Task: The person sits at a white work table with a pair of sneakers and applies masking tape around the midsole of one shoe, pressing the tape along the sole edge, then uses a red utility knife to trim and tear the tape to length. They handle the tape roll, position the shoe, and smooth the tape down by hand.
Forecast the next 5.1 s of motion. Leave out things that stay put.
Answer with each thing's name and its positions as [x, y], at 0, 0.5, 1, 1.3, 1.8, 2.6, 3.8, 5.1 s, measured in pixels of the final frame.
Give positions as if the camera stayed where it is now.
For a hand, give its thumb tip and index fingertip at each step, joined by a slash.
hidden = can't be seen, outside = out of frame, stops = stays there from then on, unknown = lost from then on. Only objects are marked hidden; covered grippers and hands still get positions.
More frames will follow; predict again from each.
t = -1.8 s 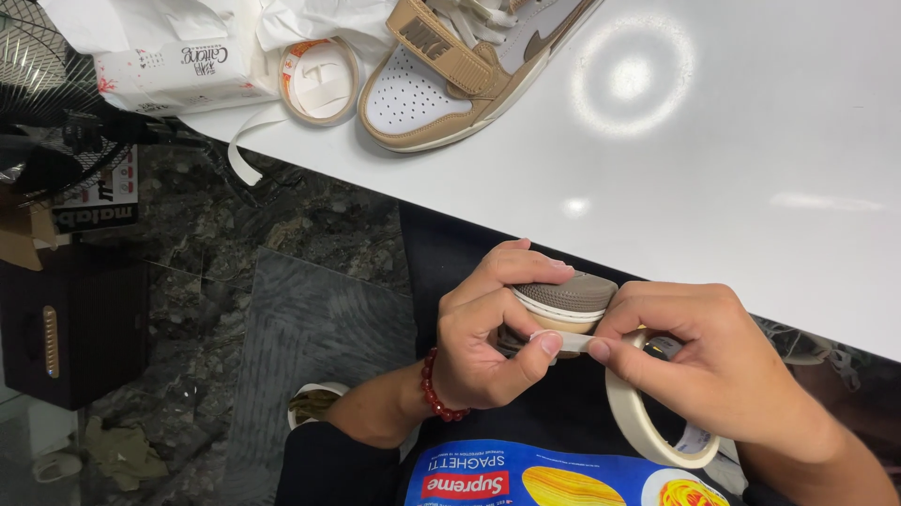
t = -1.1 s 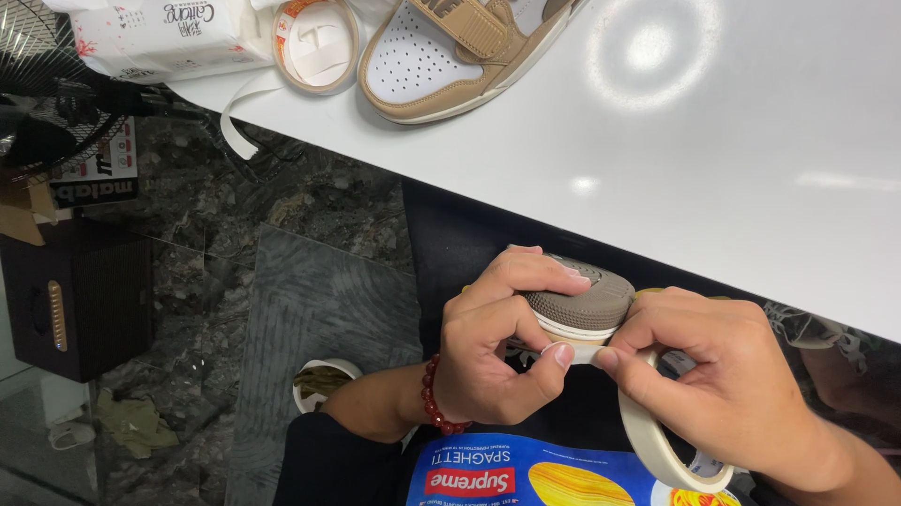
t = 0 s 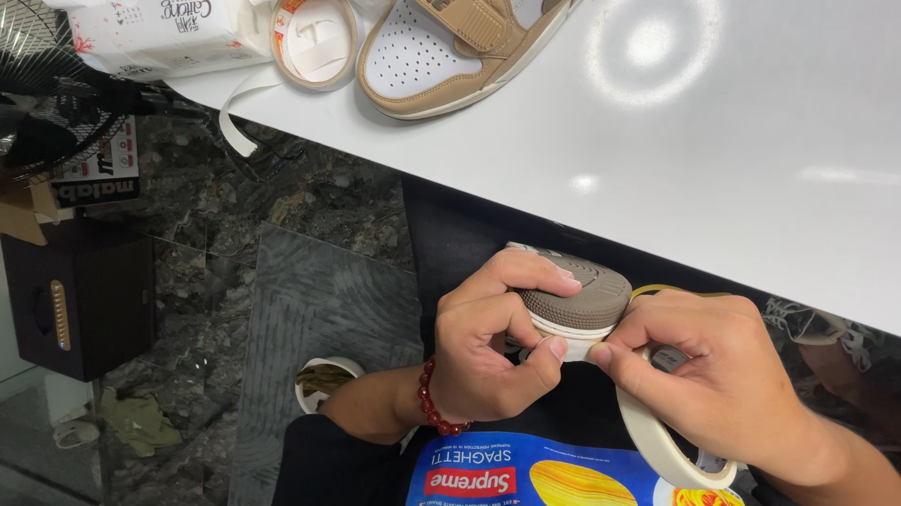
tan and white sneaker: [580, 309] [584, 307] [580, 306] [579, 306] [578, 303] [579, 294] [587, 289] [578, 287]
narrow masking tape roll: [676, 424] [688, 418] [683, 419] [681, 419] [684, 415] [683, 404] [685, 395] [685, 396]
left hand: [560, 342]/[528, 352] [534, 333]/[514, 344] [551, 348]/[541, 340] [546, 349]/[533, 339] [549, 340]/[534, 332] [549, 322]/[537, 321] [566, 307]/[566, 270] [555, 318]/[576, 278]
right hand: [602, 359]/[615, 358] [616, 354]/[622, 353] [614, 370]/[631, 375] [615, 374]/[631, 378] [615, 361]/[629, 364] [611, 338]/[625, 348] [624, 329]/[639, 340] [603, 334]/[608, 342]

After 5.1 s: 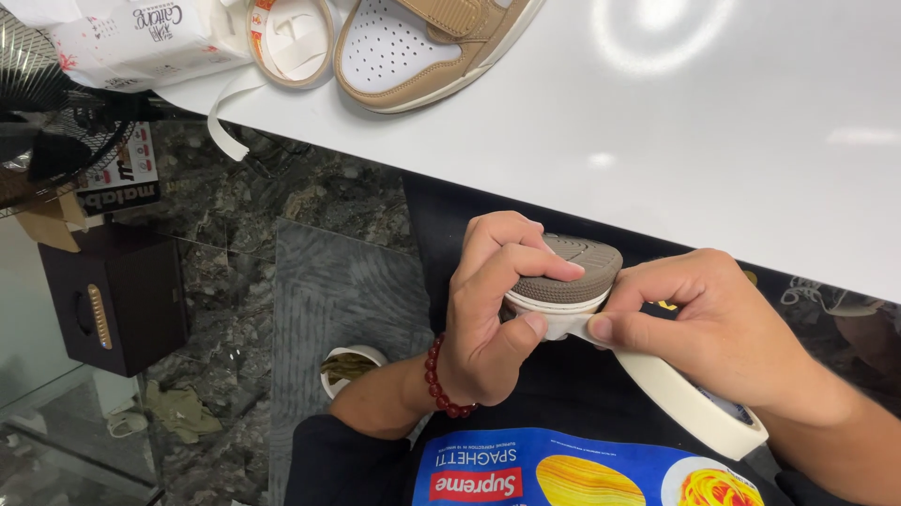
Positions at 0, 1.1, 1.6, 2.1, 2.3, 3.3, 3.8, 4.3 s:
tan and white sneaker: [566, 287] [561, 276] [561, 275] [560, 268] [559, 268] [556, 266] [557, 260] [550, 265]
narrow masking tape roll: [690, 394] [676, 384] [698, 386] [674, 361] [679, 350] [671, 347] [645, 346] [641, 358]
left hand: [543, 320]/[563, 277] [563, 309]/[540, 294] [564, 314]/[543, 303] [556, 299]/[553, 286] [556, 299]/[548, 288] [551, 300]/[560, 293] [573, 305]/[558, 276] [571, 292]/[554, 285]
right hand: [602, 330]/[608, 339] [600, 315]/[602, 327] [607, 322]/[613, 333] [599, 299]/[597, 309] [601, 303]/[601, 310] [590, 286]/[599, 290] [601, 289]/[596, 293] [621, 409]/[597, 299]

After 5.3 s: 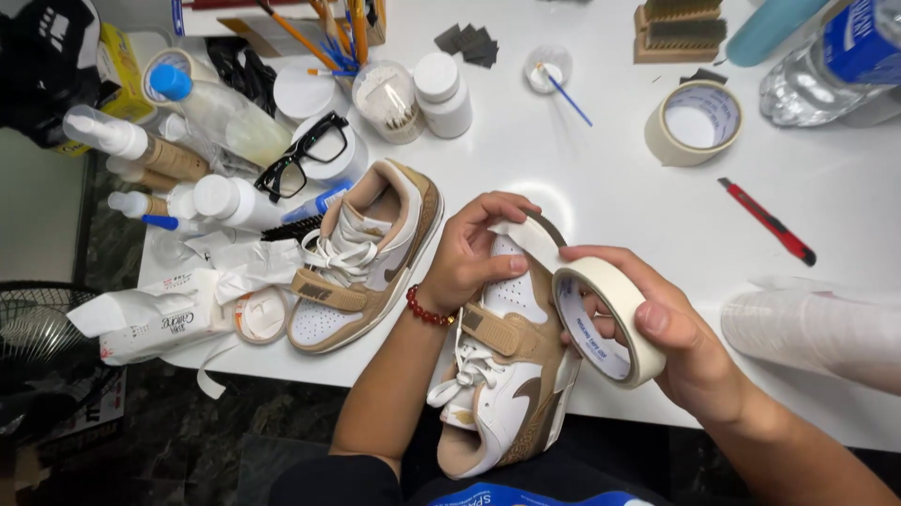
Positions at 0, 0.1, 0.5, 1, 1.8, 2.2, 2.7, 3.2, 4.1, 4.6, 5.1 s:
tan and white sneaker: [510, 351] [514, 337] [509, 335] [493, 334] [523, 349] [545, 307] [571, 317] [571, 330] [600, 345] [583, 336] [569, 357]
narrow masking tape roll: [607, 322] [601, 299] [584, 301] [582, 389] [595, 420] [521, 423] [555, 410] [601, 414] [615, 434] [634, 430] [631, 453]
left hand: [519, 267]/[522, 224] [517, 254]/[515, 209] [505, 248]/[502, 208] [492, 278]/[489, 234] [522, 311]/[518, 258] [550, 374]/[546, 340] [572, 398]/[567, 364] [621, 433]/[638, 423] [615, 448]/[639, 439] [635, 438]/[651, 416] [580, 308]/[584, 274]
right hand: [630, 303]/[564, 258] [640, 309]/[561, 244] [620, 296]/[548, 242] [563, 422]/[540, 302] [580, 440]/[568, 334] [582, 488]/[542, 334] [583, 266]/[527, 233] [604, 270]/[574, 268] [677, 473]/[635, 399] [571, 419]/[611, 363] [594, 430]/[592, 411]

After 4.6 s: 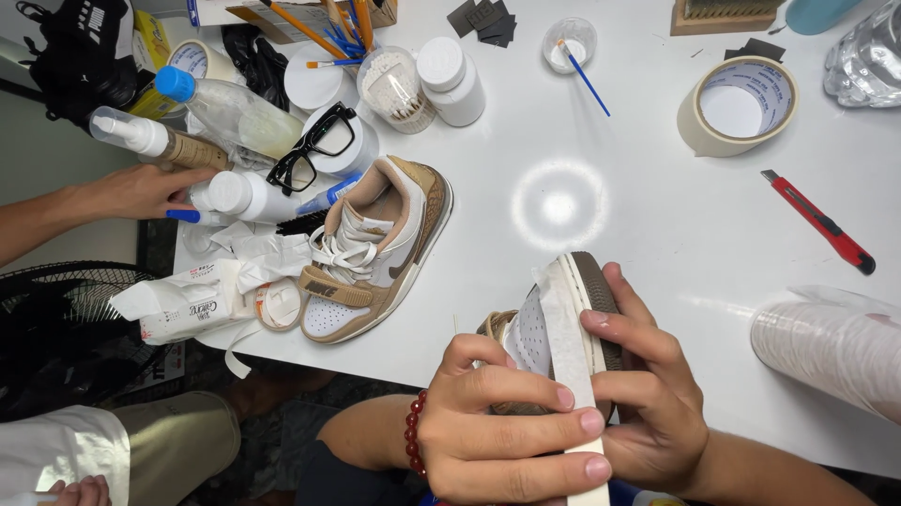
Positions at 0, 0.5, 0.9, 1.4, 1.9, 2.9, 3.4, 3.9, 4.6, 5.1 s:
tan and white sneaker: [556, 358] [535, 383] [532, 388] [523, 388] [523, 382] [517, 378] [512, 375] stops
narrow masking tape roll: [580, 471] [591, 484] [595, 484] [576, 484] [575, 481] [592, 473] [593, 473] [589, 471] [592, 469] [596, 466]
left hand: [581, 478]/[597, 459] [546, 335]/[553, 299] [528, 352]/[551, 327] [518, 357]/[541, 320] [521, 349]/[546, 323] [518, 341]/[527, 320] [517, 339]/[532, 326] [515, 341]/[529, 316] [517, 344]/[538, 333] [516, 331]/[534, 323]
right hand: [537, 442]/[581, 389] [556, 457]/[559, 435] [554, 443]/[559, 440] [549, 442]/[542, 430] [544, 455]/[535, 442] [567, 442]/[549, 435] [571, 444]/[553, 440] [578, 457]/[554, 445] [570, 436]/[550, 427] [578, 410]/[602, 326]

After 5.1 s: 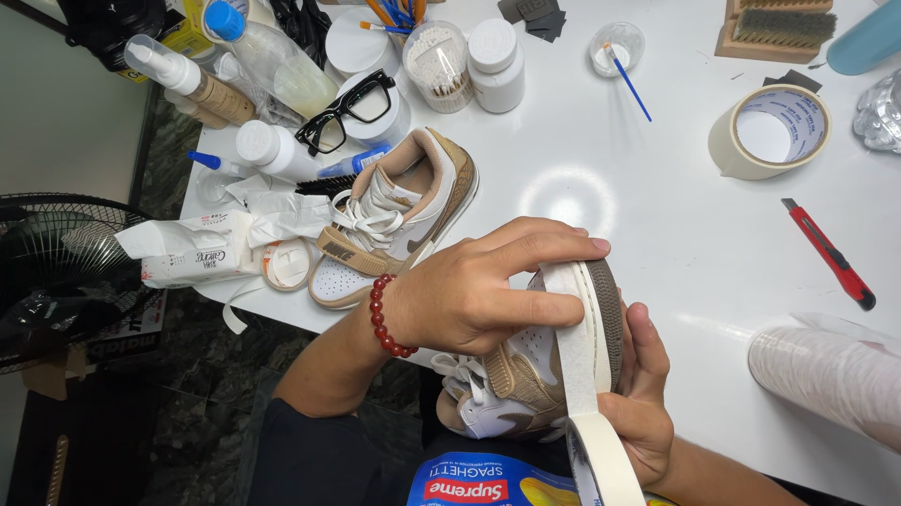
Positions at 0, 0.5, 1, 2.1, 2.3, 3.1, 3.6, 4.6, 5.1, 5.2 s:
tan and white sneaker: [535, 358] [534, 357] [530, 353] [510, 351] stops
narrow masking tape roll: [601, 464] [604, 462] [601, 457] [584, 459] [587, 457] [578, 454] [578, 458] [571, 460] [579, 462] [578, 462]
left hand: [544, 320]/[572, 313] [546, 315]/[565, 312] [531, 321]/[563, 316] [519, 326]/[532, 313] [528, 320]/[539, 307] [521, 311]/[539, 312] [520, 337]/[529, 316] [512, 333]/[536, 328] [510, 327]/[524, 317] [510, 323]/[524, 307]
right hand: [587, 407]/[625, 327] [575, 408]/[572, 374] [570, 407]/[556, 392] [551, 410]/[538, 386] [549, 400]/[549, 361] [542, 403]/[531, 381] [543, 409]/[533, 383] [535, 406]/[524, 374] [542, 414]/[530, 385] [543, 413]/[531, 385]

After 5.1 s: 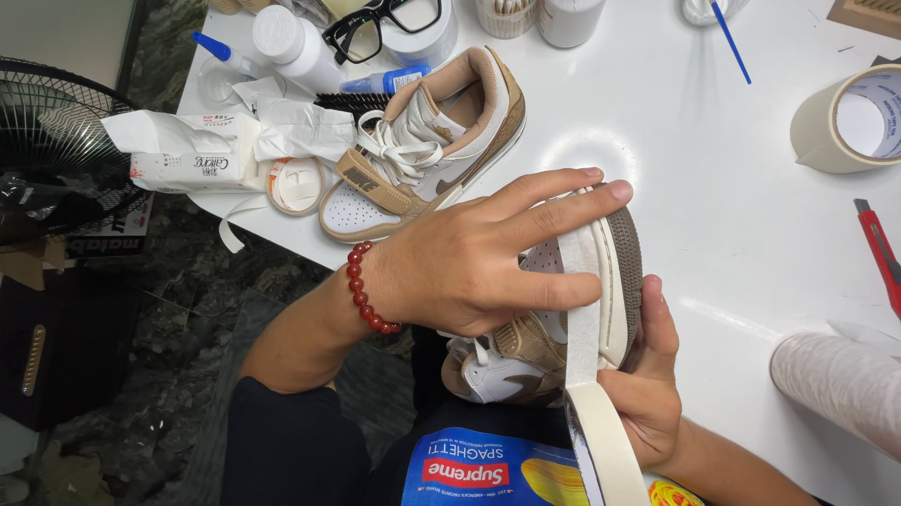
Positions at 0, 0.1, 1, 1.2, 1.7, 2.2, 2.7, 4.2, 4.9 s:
narrow masking tape roll: [604, 448] [604, 449] [616, 448] [610, 448] [614, 441] [600, 438] [597, 431] [591, 423] [590, 417]
left hand: [552, 301]/[579, 294] [552, 295]/[581, 282] [563, 301]/[596, 290] [556, 308]/[590, 296] [554, 304]/[592, 297] [557, 298]/[582, 302] [549, 268]/[573, 279] [558, 295]/[574, 280] [543, 256]/[570, 271]
right hand: [568, 394]/[558, 361] [569, 393]/[560, 361] [582, 392]/[577, 360] [582, 393]/[574, 361] [575, 382]/[569, 358] [589, 389]/[567, 362] [570, 378]/[559, 360] [593, 372]/[566, 363] [592, 367]/[565, 362]

